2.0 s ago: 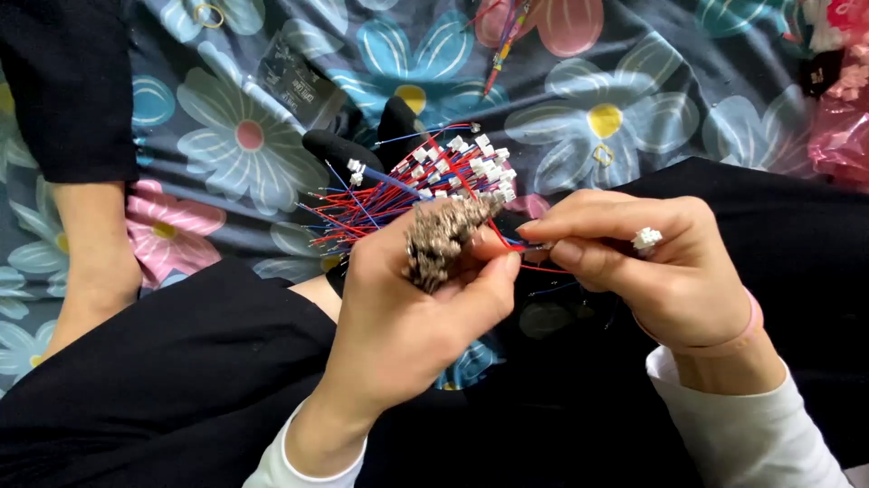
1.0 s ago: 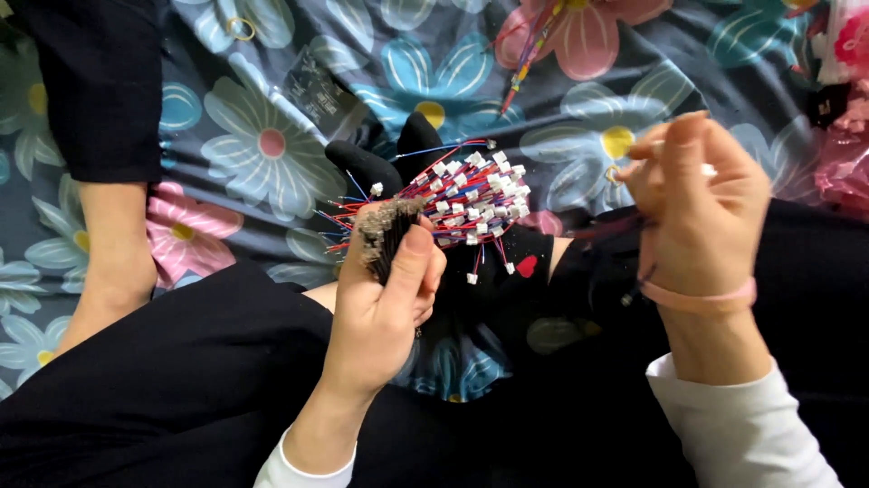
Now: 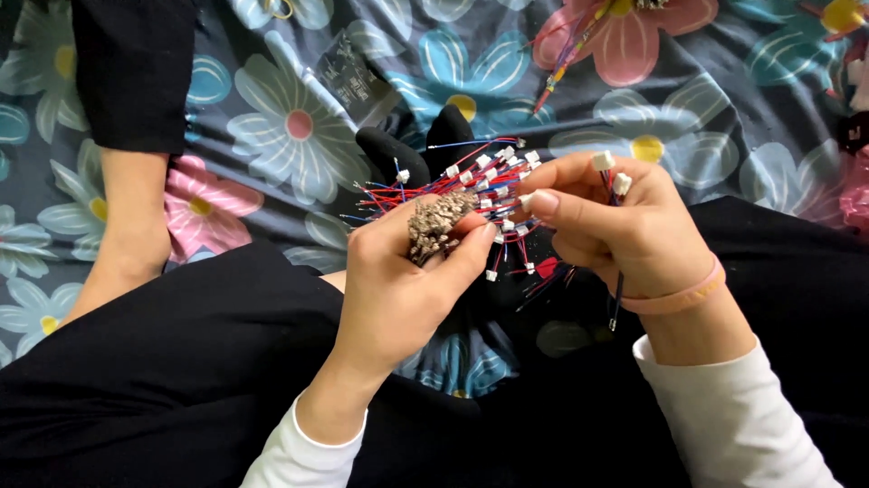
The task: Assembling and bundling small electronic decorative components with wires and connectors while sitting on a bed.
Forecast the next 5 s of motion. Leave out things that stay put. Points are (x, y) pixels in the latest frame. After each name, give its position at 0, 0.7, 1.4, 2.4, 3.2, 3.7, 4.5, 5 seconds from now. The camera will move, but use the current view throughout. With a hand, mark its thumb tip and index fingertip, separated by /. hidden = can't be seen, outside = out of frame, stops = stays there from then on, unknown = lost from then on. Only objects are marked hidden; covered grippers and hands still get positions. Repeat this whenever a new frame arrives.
bundle of black wires with metal terminals: (437, 228) (478, 237) (379, 188) (351, 214) (431, 252) (499, 276) (497, 270) (477, 250)
small bunch of red, blue and black wires with white connectors: (612, 182) (606, 184) (667, 168) (608, 313) (590, 261) (624, 241) (614, 250) (614, 250)
left hand: (489, 229)/(482, 232) (497, 230)/(475, 247) (440, 163)/(463, 172) (421, 218)/(414, 226) (488, 255)/(483, 252) (526, 276)/(516, 277) (529, 279)/(504, 288) (522, 272)/(506, 275)
right hand: (540, 203)/(527, 194) (542, 193)/(531, 194) (602, 163)/(597, 181) (502, 298)/(513, 310) (535, 270)/(520, 251) (573, 242)/(549, 234) (558, 252)/(540, 243) (557, 251)/(538, 244)

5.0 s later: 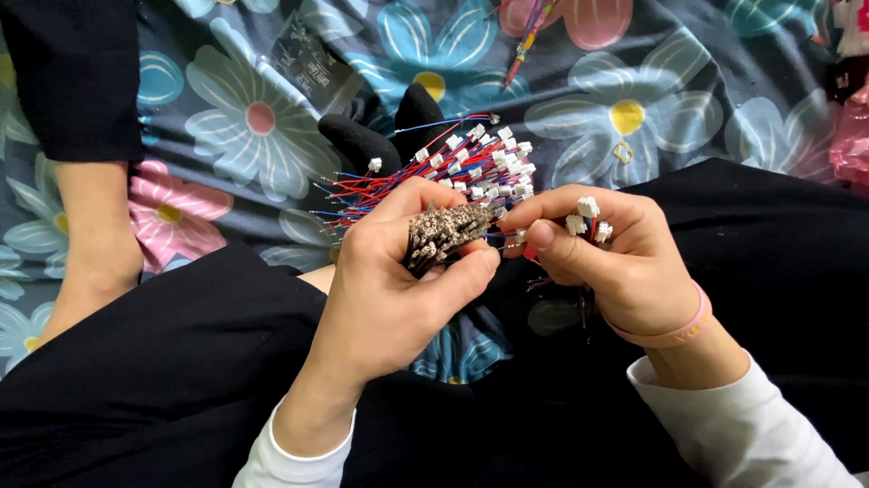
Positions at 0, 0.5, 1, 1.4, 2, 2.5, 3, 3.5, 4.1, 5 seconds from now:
bundle of black wires with metal terminals: (443, 236) (440, 231) (444, 233) (442, 228) (310, 197) (368, 202) (452, 222) (444, 212) (347, 181) (366, 201)
small bunch of red, blue and black wires with white connectors: (588, 224) (584, 225) (582, 227) (574, 233) (572, 116) (572, 116) (609, 186) (594, 187) (578, 209) (533, 116)
left hand: (491, 255)/(474, 259) (489, 252)/(472, 259) (477, 251)/(467, 251) (502, 249)/(475, 242) (348, 188)/(354, 224) (429, 215)/(429, 218) (492, 228)/(446, 272) (490, 221)/(451, 261) (407, 178)/(441, 192) (421, 202)/(419, 200)
right hand: (529, 229)/(510, 223) (528, 231)/(507, 223) (525, 232)/(503, 223) (513, 241)/(501, 224) (513, 134)/(532, 118) (499, 138)/(513, 135) (544, 194)/(520, 188) (533, 192)/(517, 190) (563, 138)/(558, 188) (460, 132)/(461, 132)

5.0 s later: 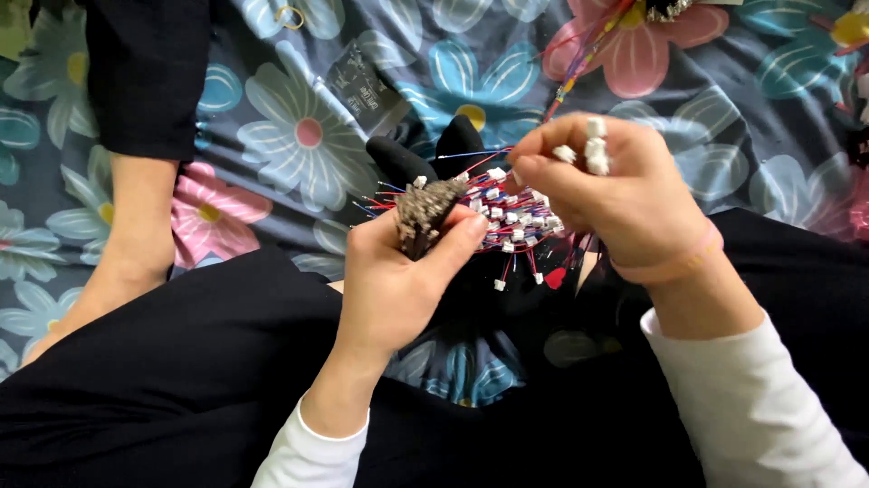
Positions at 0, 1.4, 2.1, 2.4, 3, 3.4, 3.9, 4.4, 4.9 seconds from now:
bundle of black wires with metal terminals: (425, 216) (443, 203) (340, 177) (380, 190) (430, 214) (453, 226) (457, 222) (365, 182) (397, 197)
small bunch of red, blue and black wires with white connectors: (588, 152) (592, 201) (666, 169) (532, 172) (575, 168) (593, 177) (582, 188) (664, 189) (579, 241)
left hand: (477, 221)/(474, 219) (490, 216)/(484, 242) (391, 175)/(423, 175) (419, 196)/(413, 210) (478, 228)/(474, 223) (496, 224)/(471, 256) (489, 224)/(488, 227) (413, 176)/(446, 177) (445, 206)/(437, 207)
right hand: (518, 160)/(517, 161) (532, 192)/(518, 190) (634, 112)/(643, 153) (494, 184)/(501, 162) (509, 187)/(510, 186) (535, 191)/(516, 197) (516, 200)/(505, 201) (674, 116)/(658, 173) (531, 247)/(532, 236)

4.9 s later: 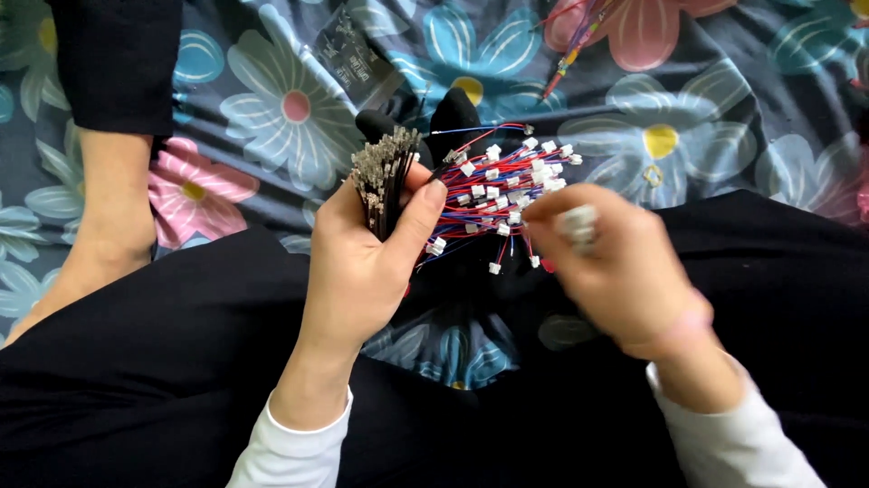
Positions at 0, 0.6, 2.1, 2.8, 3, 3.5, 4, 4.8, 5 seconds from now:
bundle of black wires with metal terminals: (384, 179) (423, 213) (471, 219) (422, 195) (426, 196) (471, 223) (465, 222) (451, 200) (333, 165)
small bunch of red, blue and black wires with white connectors: (577, 226) (535, 241) (600, 213) (540, 226) (536, 230) (618, 209) (617, 209) (623, 204) (683, 172)
left hand: (436, 189)/(428, 189) (472, 225)/(470, 214) (514, 228)/(507, 226) (470, 215)/(463, 223) (473, 224)/(467, 224) (500, 242)/(496, 245) (492, 239)/(453, 275) (490, 208)/(511, 224) (376, 170)/(410, 169)
right hand: (528, 232)/(528, 220) (506, 232)/(508, 227) (547, 225)/(522, 196) (512, 217)/(514, 211) (508, 225)/(512, 205) (550, 233)/(538, 213) (550, 228)/(544, 213) (557, 199)/(554, 208) (622, 164)/(641, 170)

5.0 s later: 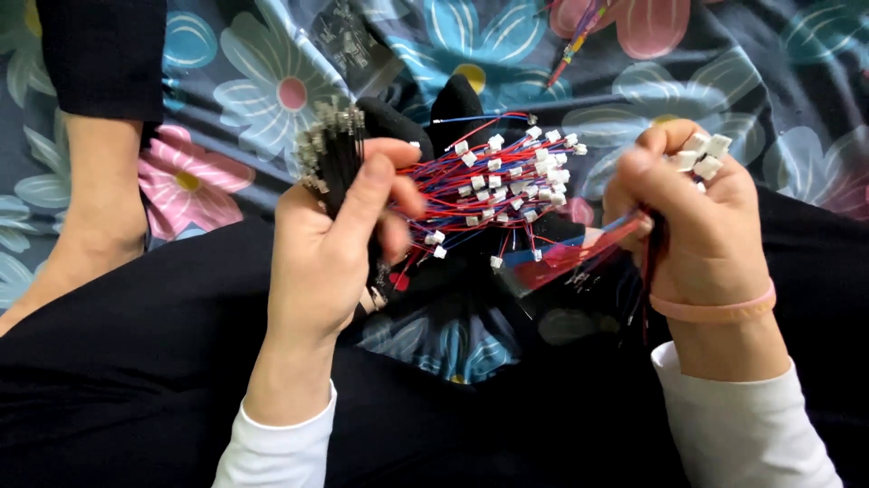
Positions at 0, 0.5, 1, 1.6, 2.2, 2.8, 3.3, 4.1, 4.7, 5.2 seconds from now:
bundle of black wires with metal terminals: (334, 153) (390, 181) (414, 191) (486, 217) (483, 215) (474, 200) (386, 155) (398, 177) (448, 206) (456, 205)
small bunch of red, blue and black wires with white connectors: (693, 163) (647, 161) (551, 210) (639, 194) (640, 195) (620, 200) (681, 169) (509, 218) (603, 186) (601, 196)
left hand: (378, 158)/(413, 158) (438, 198)/(435, 206) (466, 215)/(460, 214) (521, 233)/(511, 245) (519, 235)/(484, 267) (513, 226)/(505, 244) (443, 170)/(478, 181) (456, 201)/(454, 212) (487, 225)/(475, 232) (483, 230)/(462, 256)
right hand: (629, 154)/(650, 160) (592, 176)/(582, 145) (537, 205)/(520, 197) (570, 202)/(554, 198) (570, 206)/(550, 204) (548, 201)/(534, 203) (620, 167)/(630, 191) (482, 206)/(489, 193) (538, 201)/(523, 200) (533, 207)/(517, 208)

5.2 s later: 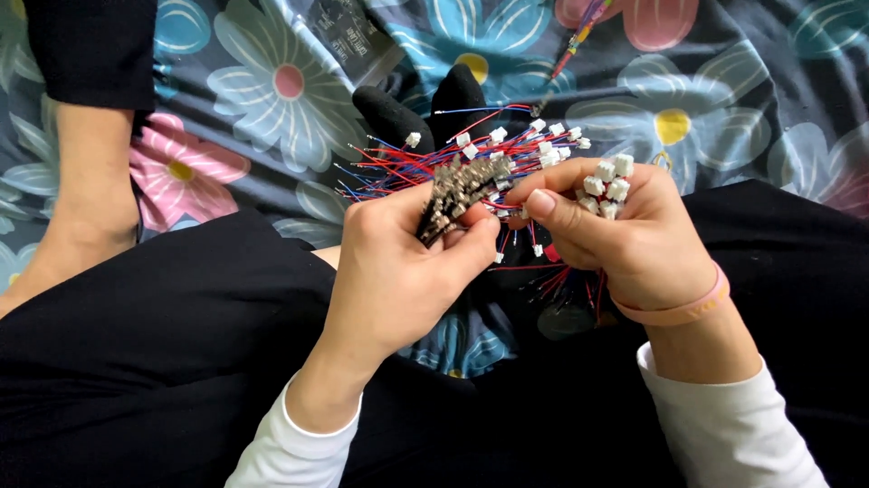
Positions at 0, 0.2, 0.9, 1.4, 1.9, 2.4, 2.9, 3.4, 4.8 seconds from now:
bundle of black wires with metal terminals: (459, 195) (458, 194) (390, 141) (396, 152) (502, 249) (484, 297) (550, 346) (492, 298) (465, 255)
small bunch of red, blue and black wires with white connectors: (606, 187) (605, 187) (664, 166) (692, 225) (573, 295) (627, 310) (620, 265) (654, 234) (717, 72)
left hand: (486, 221)/(465, 247) (489, 221)/(472, 243) (439, 156)/(468, 156) (433, 161)/(454, 145) (539, 262)/(544, 227) (527, 307)/(533, 301) (586, 370)/(573, 358) (530, 303)/(537, 291) (522, 245)/(543, 236)
right hand: (537, 197)/(521, 199) (532, 195)/(518, 199) (637, 144)/(641, 169) (730, 104)/(762, 189) (644, 234)/(515, 257) (648, 223)/(576, 242) (635, 311)/(553, 218) (602, 247)/(559, 235) (678, 99)/(729, 50)

